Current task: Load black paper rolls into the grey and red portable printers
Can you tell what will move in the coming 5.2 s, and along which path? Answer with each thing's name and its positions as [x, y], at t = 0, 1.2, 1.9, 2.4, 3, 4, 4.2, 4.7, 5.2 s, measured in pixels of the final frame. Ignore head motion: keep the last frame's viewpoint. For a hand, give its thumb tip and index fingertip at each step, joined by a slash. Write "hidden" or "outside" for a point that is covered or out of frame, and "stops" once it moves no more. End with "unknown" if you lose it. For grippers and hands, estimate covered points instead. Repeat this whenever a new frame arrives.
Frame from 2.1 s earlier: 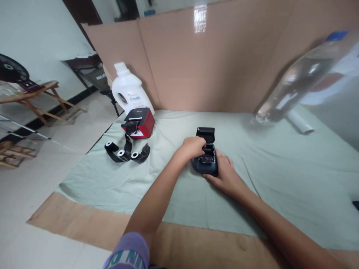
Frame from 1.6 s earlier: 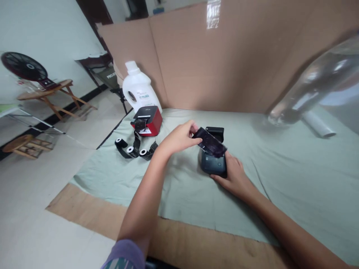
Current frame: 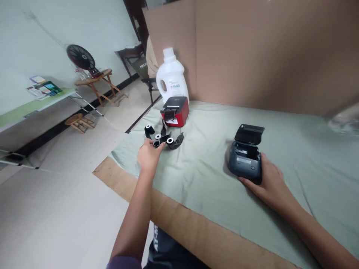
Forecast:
matte black paper roll with white core: [149, 130] [149, 131] [212, 146] [241, 156] [249, 156] [245, 157] [245, 158] [247, 161] [246, 172]
left hand: [164, 143]/[156, 146] [146, 131]/[144, 124] [210, 149]/[200, 152] [239, 165]/[231, 149] [242, 176]/[252, 175] [243, 178]/[249, 177] [243, 179]/[249, 178] [244, 186]/[251, 186] [245, 187]/[253, 187]
right hand: [241, 175]/[257, 150] [241, 176]/[256, 149] [249, 160]/[244, 146] [250, 142]/[236, 137] [253, 144]/[247, 147] [247, 146]/[243, 144] [249, 145]/[249, 143] [256, 150]/[255, 144] [248, 153]/[245, 145]

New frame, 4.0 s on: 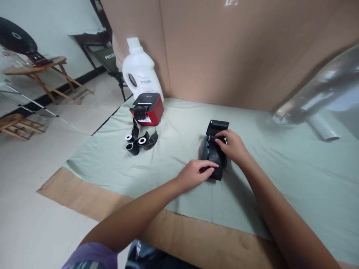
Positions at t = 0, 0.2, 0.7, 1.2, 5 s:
grey portable printer: [214, 152] [214, 152] [214, 154] [213, 155] [304, 157]
matte black paper roll with white core: [215, 149] [215, 150] [216, 153] [216, 164] hidden
left hand: [213, 170]/[218, 168] [213, 170]/[218, 168] [214, 176]/[220, 175] [215, 177]/[222, 176] [133, 102]/[139, 107]
right hand: [217, 140]/[214, 138] [218, 139]/[218, 137] [223, 143]/[222, 138] [217, 146]/[216, 139] unknown

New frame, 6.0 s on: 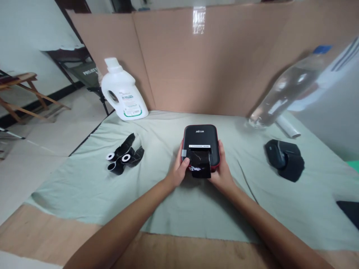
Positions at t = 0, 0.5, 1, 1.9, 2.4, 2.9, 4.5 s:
glossy black paper roll with white core: [200, 162] [201, 163] [201, 167] [201, 166] [201, 166] [201, 166] [95, 130]
left hand: [189, 157]/[185, 140] [191, 163]/[185, 141] [189, 164]/[183, 143] [189, 168]/[188, 160] [190, 168]/[188, 159] [190, 169]/[189, 154] [190, 167]/[191, 155]
right hand: [197, 171]/[220, 140] [200, 169]/[219, 142] [201, 172]/[218, 145] [200, 173]/[218, 146] [200, 172]/[216, 146] [223, 157]/[213, 152] [97, 132]/[101, 125]

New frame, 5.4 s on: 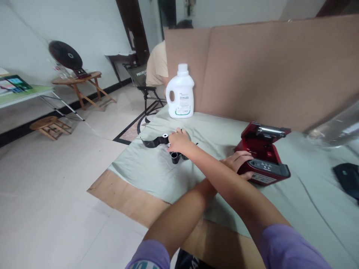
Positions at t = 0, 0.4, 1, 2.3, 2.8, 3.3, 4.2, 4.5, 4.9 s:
glossy black paper roll with white core: [171, 146] [210, 121] [289, 144] [277, 155] [263, 162] [260, 163] [266, 162] [269, 164] [269, 168]
left hand: [253, 175]/[254, 158] [250, 176]/[250, 161] [246, 173]/[246, 160] [247, 175]/[251, 162] [251, 177]/[263, 167] [250, 176]/[262, 173] [261, 173]/[266, 172] [263, 174]/[269, 174] [261, 178]/[269, 178]
right hand: [167, 151]/[171, 145] [214, 109]/[213, 121] [298, 133]/[285, 133] [279, 140]/[276, 142] [261, 152]/[252, 148] [260, 152]/[247, 143] [274, 153]/[263, 153] [300, 129]/[293, 126] [286, 156]/[284, 156]

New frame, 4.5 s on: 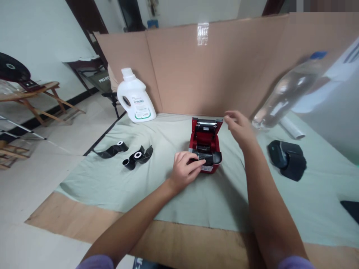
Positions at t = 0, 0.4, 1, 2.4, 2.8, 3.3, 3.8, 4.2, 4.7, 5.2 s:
grey portable printer: [281, 155] [281, 155] [281, 155] [281, 155] [281, 155] [281, 155] [281, 155] [282, 155] [243, 148] [204, 149]
red portable printer with black lid: [205, 152] [205, 150] [203, 151] [205, 151] [202, 149] [141, 122] [140, 127] stops
glossy black paper roll with white core: [204, 153] [204, 157] [203, 153] [205, 160] [203, 159] [136, 124] stops
left hand: [199, 164]/[205, 163] [197, 168]/[203, 166] [191, 147]/[189, 145] [206, 152]/[199, 135] [198, 154]/[193, 134] [134, 124]/[139, 116] [126, 130]/[124, 128] [127, 146]/[123, 146] [163, 149]/[165, 144] [190, 176]/[192, 162]
right hand: [225, 117]/[223, 116] [219, 143]/[218, 143] [217, 148]/[217, 135] [218, 148]/[216, 139] [204, 167]/[211, 139] unknown

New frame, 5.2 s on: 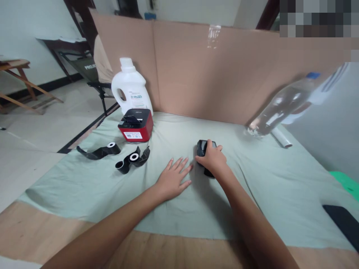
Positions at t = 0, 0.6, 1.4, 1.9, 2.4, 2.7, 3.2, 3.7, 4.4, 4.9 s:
matte black paper roll with white core: [214, 157] [214, 157] [214, 157] [214, 157] [214, 157] [214, 157] [218, 155] [215, 155] [128, 184] [91, 162]
left hand: [191, 181]/[192, 166] [192, 158]/[196, 146] [188, 157]/[199, 149] [188, 160]/[198, 154] [192, 157]/[199, 139] [196, 151]/[199, 133] [209, 146]/[211, 146] [208, 147]/[208, 145] [126, 191]/[125, 181] [101, 158]/[95, 158]
right hand: [197, 155]/[209, 142] [218, 152]/[217, 142] [213, 160]/[215, 147] [213, 161]/[216, 147] [212, 160]/[215, 146] [210, 161]/[215, 145] [215, 158]/[215, 146] [219, 157]/[214, 149] stops

